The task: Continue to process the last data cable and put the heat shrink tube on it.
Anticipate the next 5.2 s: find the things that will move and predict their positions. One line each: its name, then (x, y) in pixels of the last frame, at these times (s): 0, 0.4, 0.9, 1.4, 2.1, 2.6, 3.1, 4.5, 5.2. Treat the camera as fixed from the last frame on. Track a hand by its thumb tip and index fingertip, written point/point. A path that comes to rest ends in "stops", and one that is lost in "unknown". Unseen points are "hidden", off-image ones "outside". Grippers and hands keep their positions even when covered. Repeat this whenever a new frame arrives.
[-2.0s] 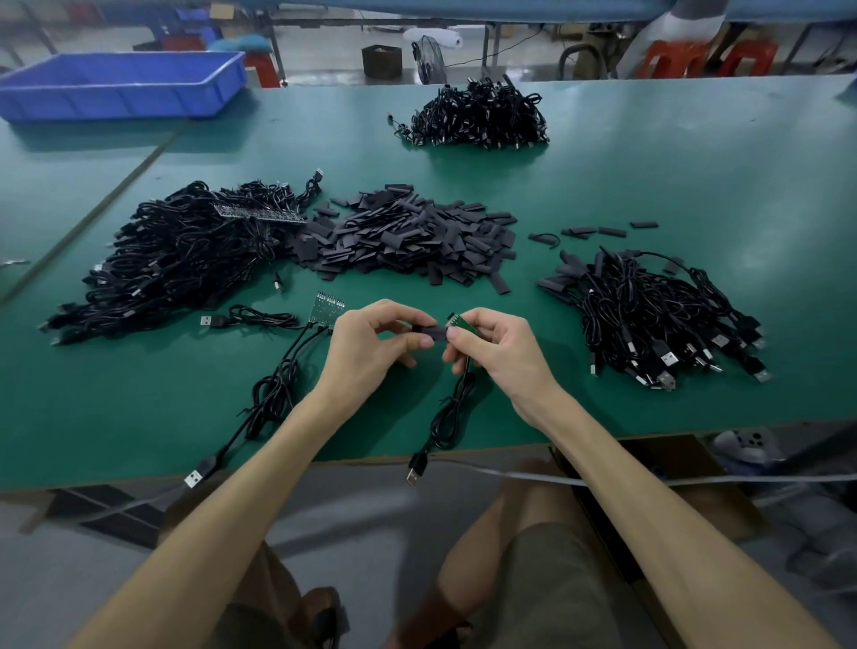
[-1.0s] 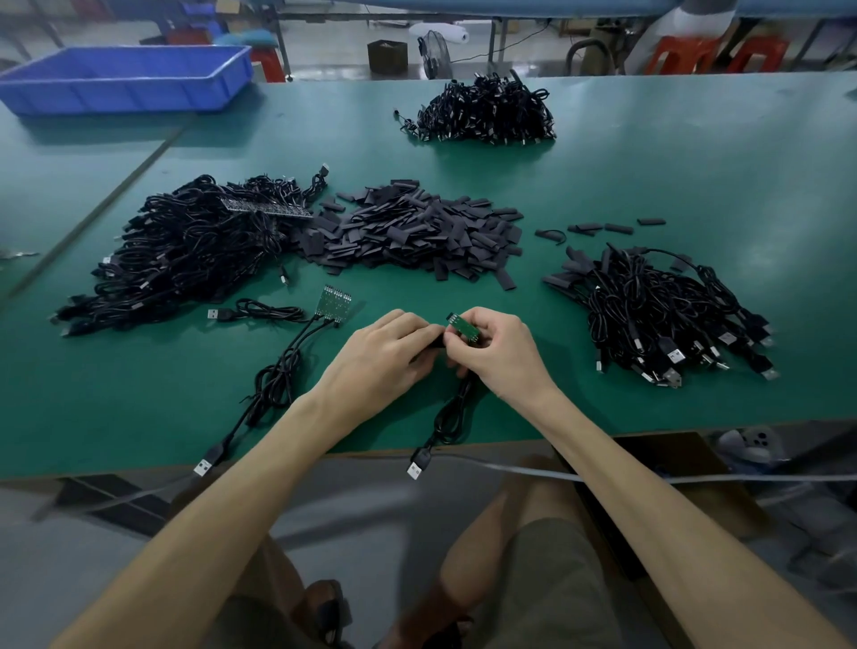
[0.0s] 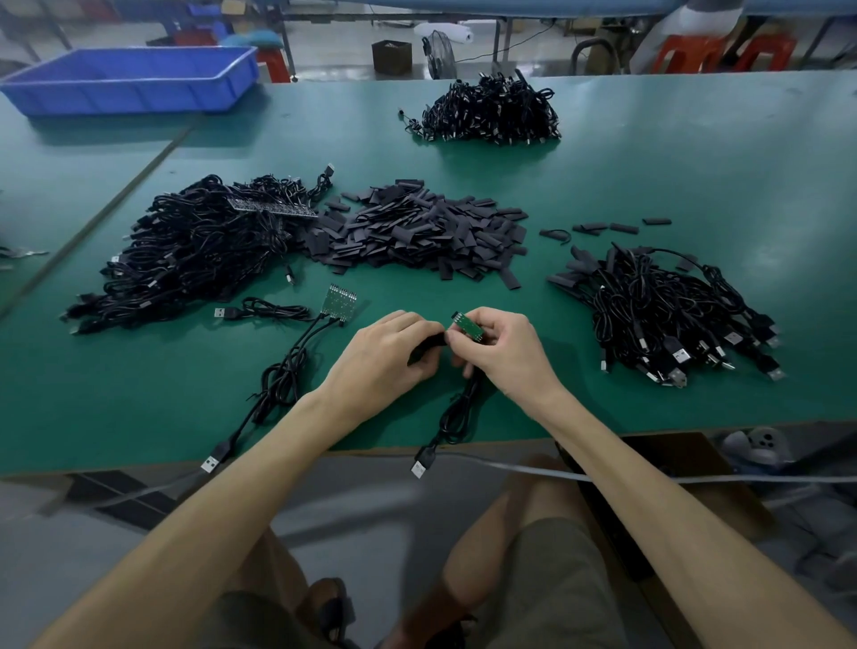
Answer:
black USB cable with green circuit board: (461, 404) (462, 402) (462, 403) (464, 403) (472, 399) (471, 401) (475, 405) stops
black heat shrink tube: (427, 347) (415, 334) (412, 331) (412, 334) (411, 335) (414, 334) (414, 335) (413, 333) (422, 333)
left hand: (431, 351)/(439, 330) (428, 339)/(435, 327) (431, 344)/(423, 338) (436, 351)/(423, 344) (440, 350)/(424, 345) (442, 346)/(425, 348) (435, 349)/(430, 339) (430, 346)/(420, 340) (420, 327)/(422, 340)
right hand: (450, 335)/(453, 340) (468, 321)/(445, 323) (449, 333)/(458, 335) (446, 339)/(455, 340) (447, 337)/(453, 338) (446, 340)/(450, 342) (447, 340)/(450, 340) (445, 339)/(451, 339) (447, 332)/(450, 334)

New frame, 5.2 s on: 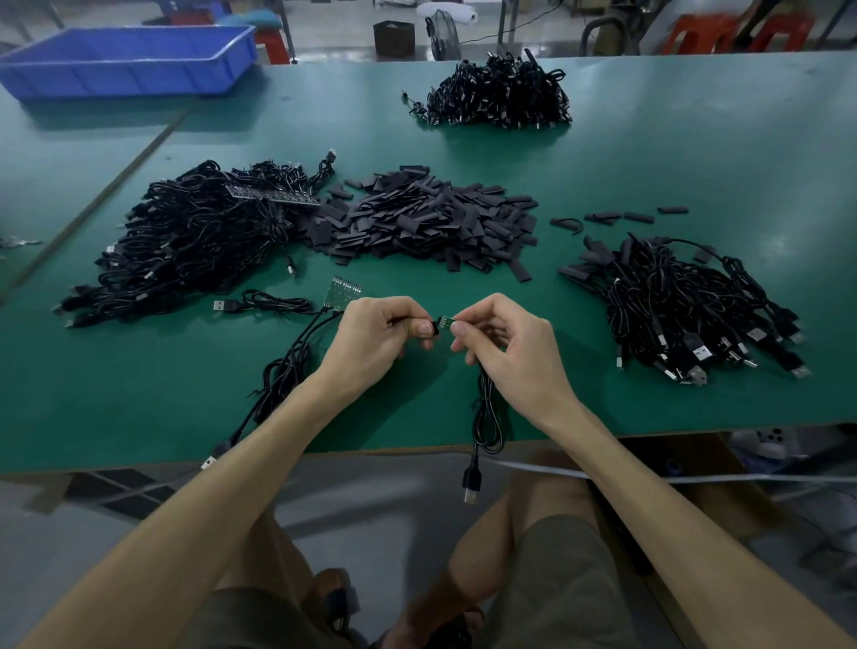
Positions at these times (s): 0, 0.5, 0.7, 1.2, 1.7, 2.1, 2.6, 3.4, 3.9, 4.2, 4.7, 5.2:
black USB cable with green circuit board: (486, 405) (486, 408) (485, 410) (489, 414) (491, 400) (492, 405) (490, 398) (508, 399) (508, 407) (491, 395) (494, 397) (498, 400)
black heat shrink tube: (428, 328) (431, 325) (432, 325) (426, 333) (440, 332) (445, 332) (443, 330) (442, 333) (448, 346) (435, 335) (430, 336) (428, 339)
left hand: (427, 321)/(429, 335) (426, 319)/(433, 328) (426, 317)/(433, 326) (432, 337)/(443, 336) (445, 336)/(452, 323) (445, 335)/(441, 339) (434, 324)/(432, 346) (438, 328)/(438, 342) (445, 340)/(445, 355) (421, 325)/(432, 341) (428, 310)/(431, 344) (428, 310)/(428, 341)
right hand: (456, 327)/(459, 329) (456, 326)/(460, 329) (455, 329)/(459, 332) (451, 343)/(454, 345) (465, 322)/(469, 326) (462, 316)/(468, 329) (461, 339)/(458, 329) (462, 336)/(454, 333) (460, 345)/(467, 340) (454, 329)/(456, 330) (452, 343)/(455, 332) (447, 341)/(453, 342)

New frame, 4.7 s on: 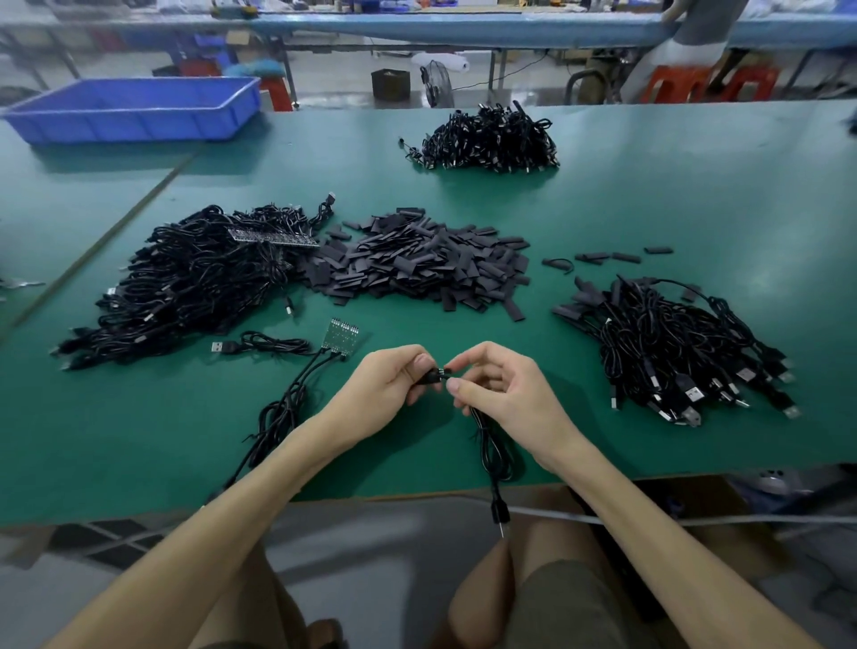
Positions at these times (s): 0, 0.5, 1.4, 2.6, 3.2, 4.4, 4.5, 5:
left hand: (426, 352)/(429, 385) (427, 352)/(427, 382) (435, 362)/(434, 391) (434, 357)/(440, 383) (434, 367)/(441, 385) (435, 386)/(444, 372) stops
right hand: (450, 384)/(453, 374) (445, 383)/(452, 383) (445, 394)/(456, 391) (451, 376)/(453, 379) (452, 385)/(454, 385) (454, 381)/(456, 379) stops

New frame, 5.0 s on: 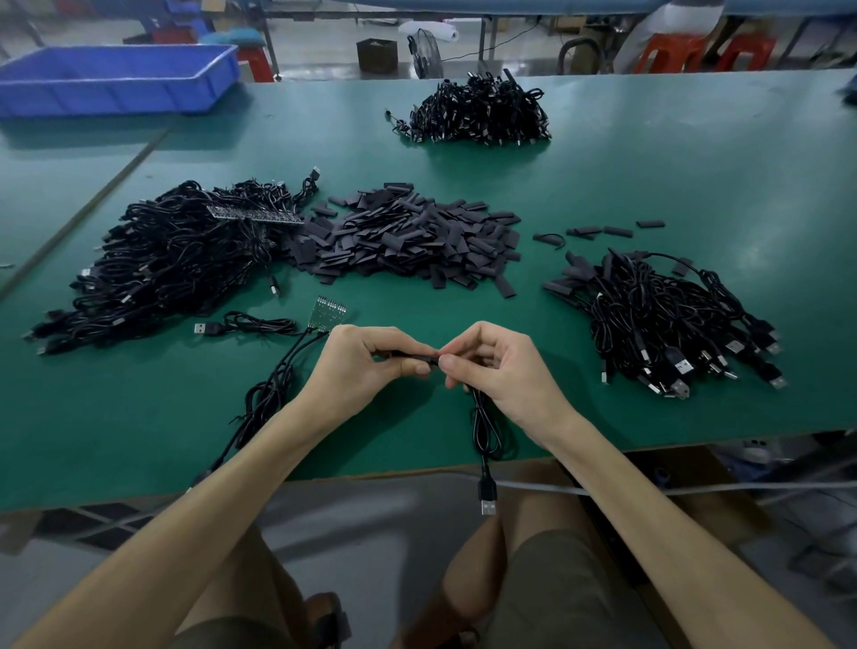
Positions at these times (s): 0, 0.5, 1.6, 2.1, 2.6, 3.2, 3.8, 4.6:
black USB cable with green circuit board: (485, 419) (486, 419) (487, 421) (485, 417) (480, 414) (485, 416) (489, 427) (492, 438)
black heat shrink tube: (416, 357) (414, 357) (416, 361) (422, 358) (426, 350) (427, 347) (435, 353) (442, 359)
left hand: (426, 368)/(432, 352) (427, 367)/(433, 354) (432, 371)/(442, 362) (429, 367)/(442, 358) (418, 350)/(428, 341) (406, 329)/(431, 340) (412, 328)/(417, 353) (422, 334)/(411, 367)
right hand: (442, 361)/(446, 358) (439, 362)/(447, 357) (437, 365)/(450, 363) (441, 363)/(452, 362) (445, 352)/(451, 350) (451, 347)/(447, 348) (424, 359)/(444, 358) (428, 363)/(435, 355)

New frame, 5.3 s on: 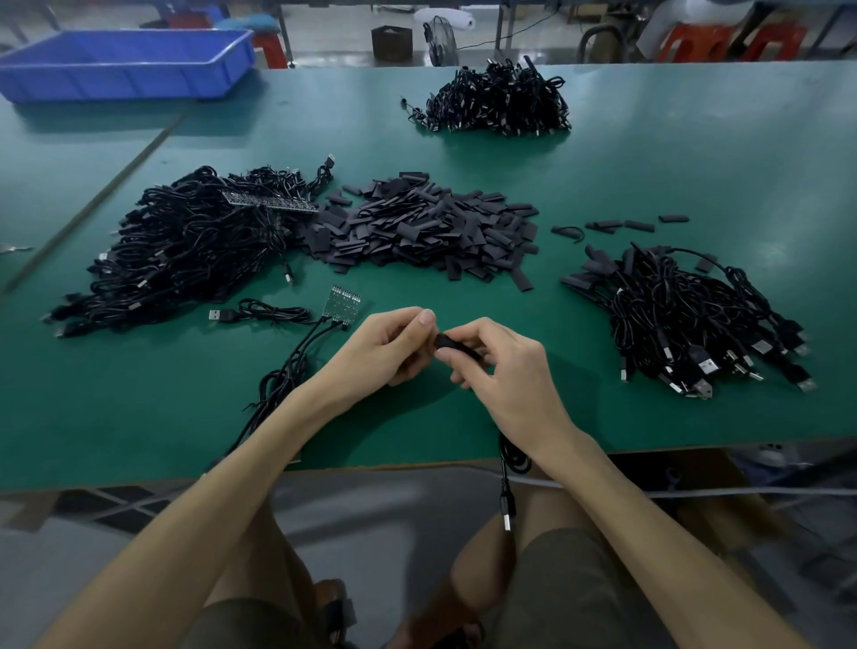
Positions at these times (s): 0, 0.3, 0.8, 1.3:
black USB cable with green circuit board: (506, 432) (500, 424) (507, 407) (648, 309)
black heat shrink tube: (457, 347) (451, 340) (470, 314) (602, 251)
right hand: (442, 352)/(447, 346) (437, 352)/(445, 341) (482, 341)/(486, 385) (610, 269)/(639, 263)

